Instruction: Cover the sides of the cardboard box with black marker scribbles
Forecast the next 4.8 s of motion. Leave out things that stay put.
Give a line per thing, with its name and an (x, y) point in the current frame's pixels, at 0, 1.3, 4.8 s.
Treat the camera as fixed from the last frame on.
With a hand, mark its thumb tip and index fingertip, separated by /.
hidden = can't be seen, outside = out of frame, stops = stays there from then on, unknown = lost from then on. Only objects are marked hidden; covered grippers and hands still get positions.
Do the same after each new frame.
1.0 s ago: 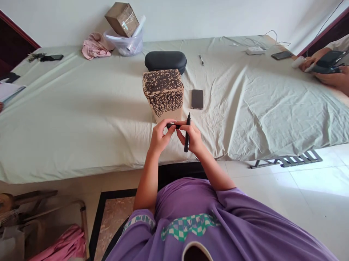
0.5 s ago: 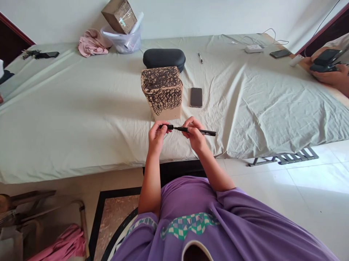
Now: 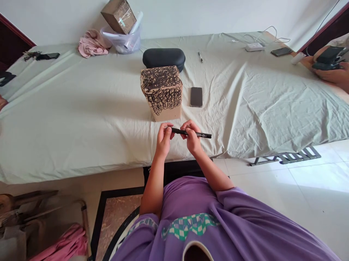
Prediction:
black marker: (194, 134) (183, 100) (183, 100)
black marker cap: (173, 130) (181, 94) (181, 94)
left hand: (171, 127)/(173, 128) (158, 113)/(145, 96) (160, 110)/(147, 96)
right hand: (184, 128)/(183, 131) (192, 111)/(193, 99) unknown

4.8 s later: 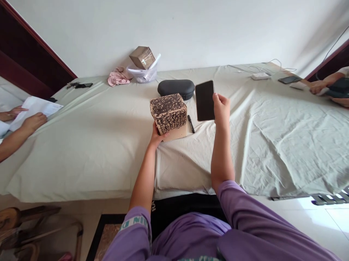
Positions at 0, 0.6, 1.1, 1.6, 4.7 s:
scribbled cardboard box: (170, 117) (168, 117) (161, 114) (146, 113) (172, 92)
left hand: (170, 134)/(159, 119) (170, 134)/(158, 119) (165, 132)/(156, 120) (153, 128)/(162, 123) (150, 110)/(140, 89)

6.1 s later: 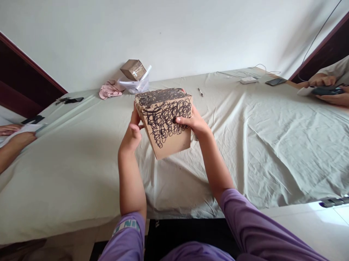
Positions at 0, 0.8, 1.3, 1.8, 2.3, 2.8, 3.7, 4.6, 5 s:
scribbled cardboard box: (165, 120) (161, 108) (163, 115) (161, 125) (162, 126) (161, 127) (159, 128) (155, 127) (154, 122)
black marker: (187, 136) (187, 136) (187, 136) (187, 136) (183, 128) (182, 128) (178, 129) (183, 121) (182, 128)
left hand: (140, 123)/(145, 102) (154, 121)/(125, 88) unknown
right hand: (175, 120)/(177, 91) (174, 123)/(180, 85) (183, 104)/(176, 87) (188, 125)/(193, 122) (183, 126)/(183, 126) unknown

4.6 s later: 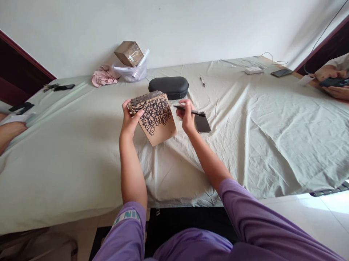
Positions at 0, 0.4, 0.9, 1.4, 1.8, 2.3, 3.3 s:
scribbled cardboard box: (154, 117) (154, 112) (155, 113) (155, 113) (155, 113) (155, 113) (158, 111)
black marker: (190, 111) (184, 119) (170, 118) hidden (179, 110) (186, 112) (181, 123)
black marker cap: hidden (185, 123) (157, 110) (156, 110) (162, 113) (181, 107) (177, 117)
black smartphone: (202, 123) (202, 123) (202, 123) (202, 123) (202, 123) (202, 123) (189, 114)
left hand: (144, 110)/(132, 99) (148, 117)/(135, 96) (157, 108)/(155, 108) (160, 113)/(155, 109) (166, 115)/(162, 112) unknown
right hand: (184, 102)/(177, 106) (183, 119)/(182, 114) (163, 112)/(159, 106) (177, 98)/(177, 105) (170, 100)/(169, 106) (187, 115)/(179, 109) (190, 104)/(187, 106)

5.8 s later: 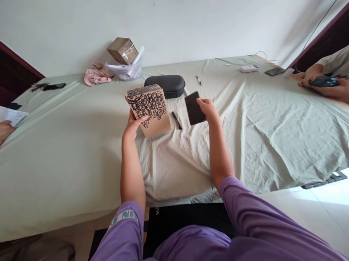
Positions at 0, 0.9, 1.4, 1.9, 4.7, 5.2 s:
scribbled cardboard box: (149, 110) (150, 84) (165, 96) (176, 110) (173, 96) (177, 96)
black smartphone: (195, 108) (203, 118) stops
left hand: (148, 117)/(141, 105) (150, 110)/(149, 95) unknown
right hand: (199, 102)/(198, 108) (187, 113)/(195, 68) (209, 119)/(204, 59) (222, 73)/(195, 80) unknown

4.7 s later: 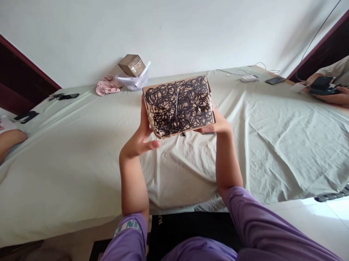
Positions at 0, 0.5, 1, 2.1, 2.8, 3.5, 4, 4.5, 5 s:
scribbled cardboard box: (178, 106) (181, 106) (170, 112) (162, 120) (164, 124) (164, 122) (164, 122) (161, 120) (163, 118)
black marker: hidden hidden hidden (189, 123) (197, 103) (178, 131) (177, 132) (193, 125) (190, 119)
left hand: (161, 146)/(155, 100) (170, 134)/(150, 93) (169, 131)/(134, 89) (159, 121)/(137, 102) (159, 117)/(146, 111) (162, 119)/(149, 111) (161, 118)/(150, 111) (158, 127)/(144, 107) (130, 116)/(125, 107)

